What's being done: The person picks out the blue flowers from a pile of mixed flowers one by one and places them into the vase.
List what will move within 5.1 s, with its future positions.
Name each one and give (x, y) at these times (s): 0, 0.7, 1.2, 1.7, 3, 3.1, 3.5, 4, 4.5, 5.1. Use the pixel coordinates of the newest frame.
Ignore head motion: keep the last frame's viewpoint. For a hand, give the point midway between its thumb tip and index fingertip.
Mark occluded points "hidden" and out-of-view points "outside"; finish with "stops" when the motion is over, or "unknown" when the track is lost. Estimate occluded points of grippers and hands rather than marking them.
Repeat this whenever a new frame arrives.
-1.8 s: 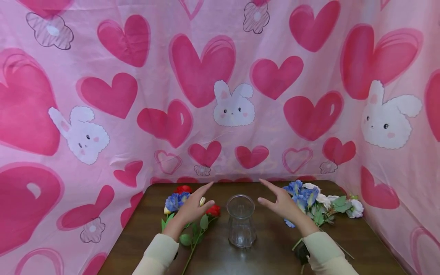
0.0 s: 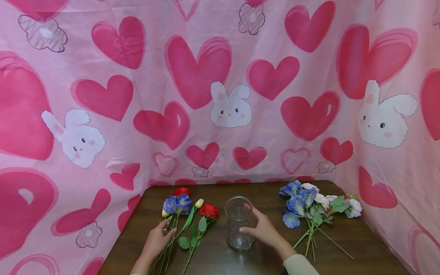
blue artificial iris flower: (177, 205) (177, 205) (180, 202) (181, 202) (185, 181) (187, 178) (192, 171) (203, 163) (214, 161) (231, 164)
left hand: (171, 227) (173, 241) (174, 249) (173, 254) (181, 235) (184, 232) (193, 225) (205, 218) (219, 217) (234, 221)
right hand: (242, 219) (241, 220) (241, 220) (242, 220) (242, 220) (242, 220) (241, 220) (245, 214) (246, 199) (239, 189)

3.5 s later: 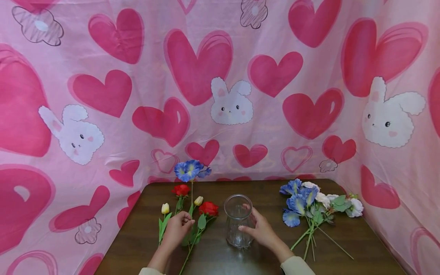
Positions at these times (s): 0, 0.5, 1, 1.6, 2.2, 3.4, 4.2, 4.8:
blue artificial iris flower: (190, 171) (202, 164) (213, 161) (231, 164) (237, 166) (244, 164) (248, 156) (248, 145)
left hand: (192, 224) (205, 216) (218, 215) (233, 221) (238, 223) (226, 215) (232, 220) (239, 222)
right hand: (241, 219) (244, 213) (246, 198) (239, 188) (238, 189) (244, 186) (247, 179) (247, 167)

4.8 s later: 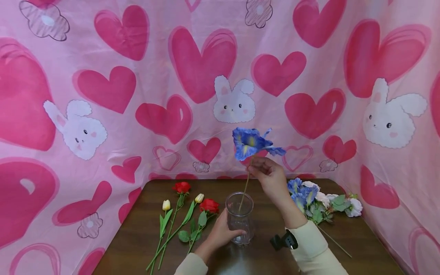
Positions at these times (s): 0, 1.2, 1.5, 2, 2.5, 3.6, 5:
blue artificial iris flower: (250, 144) (237, 159) (235, 165) (230, 176) (224, 184) (221, 190) (223, 190)
right hand: (250, 166) (237, 183) (235, 187) (232, 195) (230, 203) (232, 208) (236, 197)

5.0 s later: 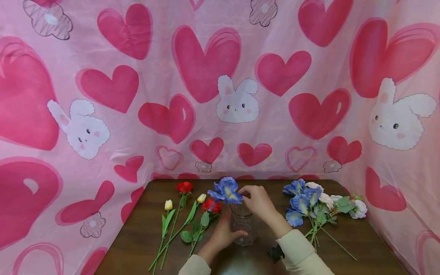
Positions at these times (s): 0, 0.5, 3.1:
right hand: (240, 198) (251, 192) (315, 241)

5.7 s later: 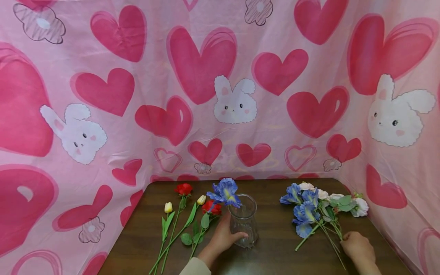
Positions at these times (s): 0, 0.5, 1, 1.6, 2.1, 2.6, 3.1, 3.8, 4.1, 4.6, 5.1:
blue artificial iris flower: (310, 198) (310, 198) (310, 198) (310, 198) (310, 198) (309, 197) (310, 196) (310, 190) (308, 186) (304, 174) (298, 165)
right hand: (346, 248) (339, 235) (330, 241) (331, 243) (332, 241) (335, 239) (336, 237) (335, 232) (333, 227) (322, 217) (311, 208)

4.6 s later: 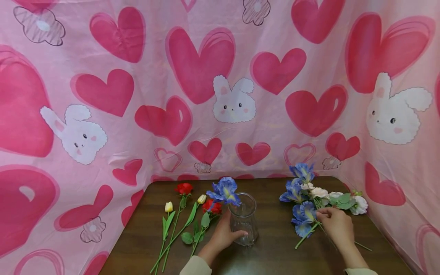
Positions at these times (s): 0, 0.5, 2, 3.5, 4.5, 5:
blue artificial iris flower: (302, 173) (297, 163) (280, 143) (246, 162) (240, 154) (252, 164)
left hand: (241, 219) (241, 219) (245, 219) (255, 187) (248, 176) (251, 183)
right hand: (321, 215) (310, 206) (288, 192) (256, 211) (257, 214) (257, 217)

